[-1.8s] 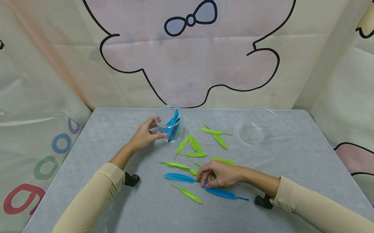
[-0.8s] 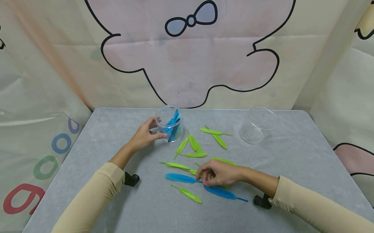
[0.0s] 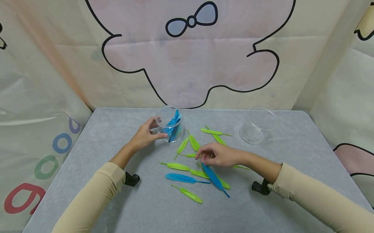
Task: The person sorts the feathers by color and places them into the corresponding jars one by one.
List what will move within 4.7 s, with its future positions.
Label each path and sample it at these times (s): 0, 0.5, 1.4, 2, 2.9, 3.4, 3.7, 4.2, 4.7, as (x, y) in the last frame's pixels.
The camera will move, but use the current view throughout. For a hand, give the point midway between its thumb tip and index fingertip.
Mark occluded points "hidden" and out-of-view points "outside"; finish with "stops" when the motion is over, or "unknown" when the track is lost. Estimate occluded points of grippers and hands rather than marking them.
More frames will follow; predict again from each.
blue feather: (214, 179) (203, 164) (194, 142) (190, 122) (182, 105) (176, 96) (172, 102) (171, 113) (173, 119)
right hand: (202, 163) (195, 150) (189, 127) (184, 107) (176, 87) (171, 79) (167, 85) (166, 99) (170, 109)

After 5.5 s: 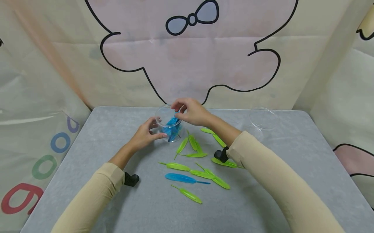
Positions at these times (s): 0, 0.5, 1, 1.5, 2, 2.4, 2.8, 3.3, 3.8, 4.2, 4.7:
right hand: (176, 113) (184, 117) (189, 145) (196, 170) (193, 180) (192, 182) (192, 181) (191, 180) (190, 177) (189, 181) (190, 181)

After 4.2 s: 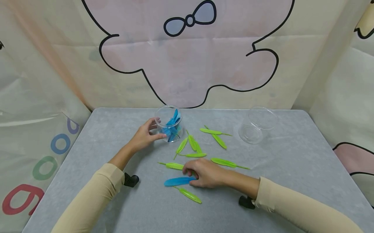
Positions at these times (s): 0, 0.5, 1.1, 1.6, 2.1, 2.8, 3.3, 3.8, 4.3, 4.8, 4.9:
blue feather: (181, 181) (180, 180) (179, 177) (176, 169) (177, 150) (172, 116) (167, 103) (163, 94) (160, 95) (155, 107) (156, 108)
right hand: (189, 180) (189, 181) (190, 178) (187, 173) (185, 155) (180, 123) (172, 108) (168, 101) (164, 103) (161, 112) (161, 113)

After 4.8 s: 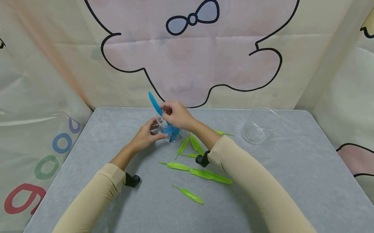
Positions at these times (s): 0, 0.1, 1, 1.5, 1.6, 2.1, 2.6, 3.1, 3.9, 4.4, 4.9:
blue feather: (157, 107) (158, 108) (163, 120) stops
left hand: (166, 126) (166, 126) (166, 126) (167, 127) (167, 127) (167, 126) (166, 126) (163, 126) (181, 154) (187, 164) (185, 165)
right hand: (163, 112) (163, 113) (174, 113) (209, 107) (218, 106) (256, 104) (270, 111) (272, 116) (263, 126) stops

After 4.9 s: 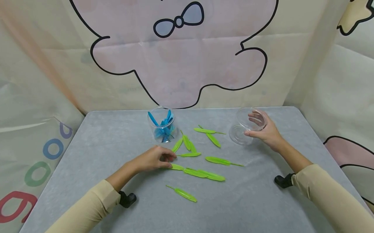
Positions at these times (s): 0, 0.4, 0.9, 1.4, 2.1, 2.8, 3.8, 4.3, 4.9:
green feather: (175, 167) (174, 166) (175, 166) (175, 165) (187, 146) (209, 133) (228, 112) (240, 105) (245, 102)
left hand: (177, 164) (174, 165) (174, 166) (176, 165) (190, 148) (211, 133) (230, 108) (242, 101) (249, 99)

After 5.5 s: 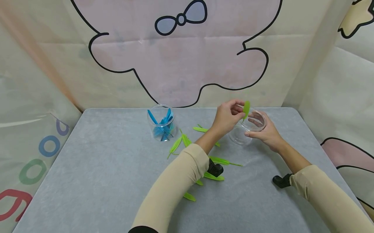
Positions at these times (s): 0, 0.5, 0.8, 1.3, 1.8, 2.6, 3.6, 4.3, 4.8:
green feather: (247, 111) (243, 133) stops
left hand: (250, 110) (250, 116) (250, 118) (238, 148) (215, 174) (192, 191) (186, 191) (188, 189) (190, 190)

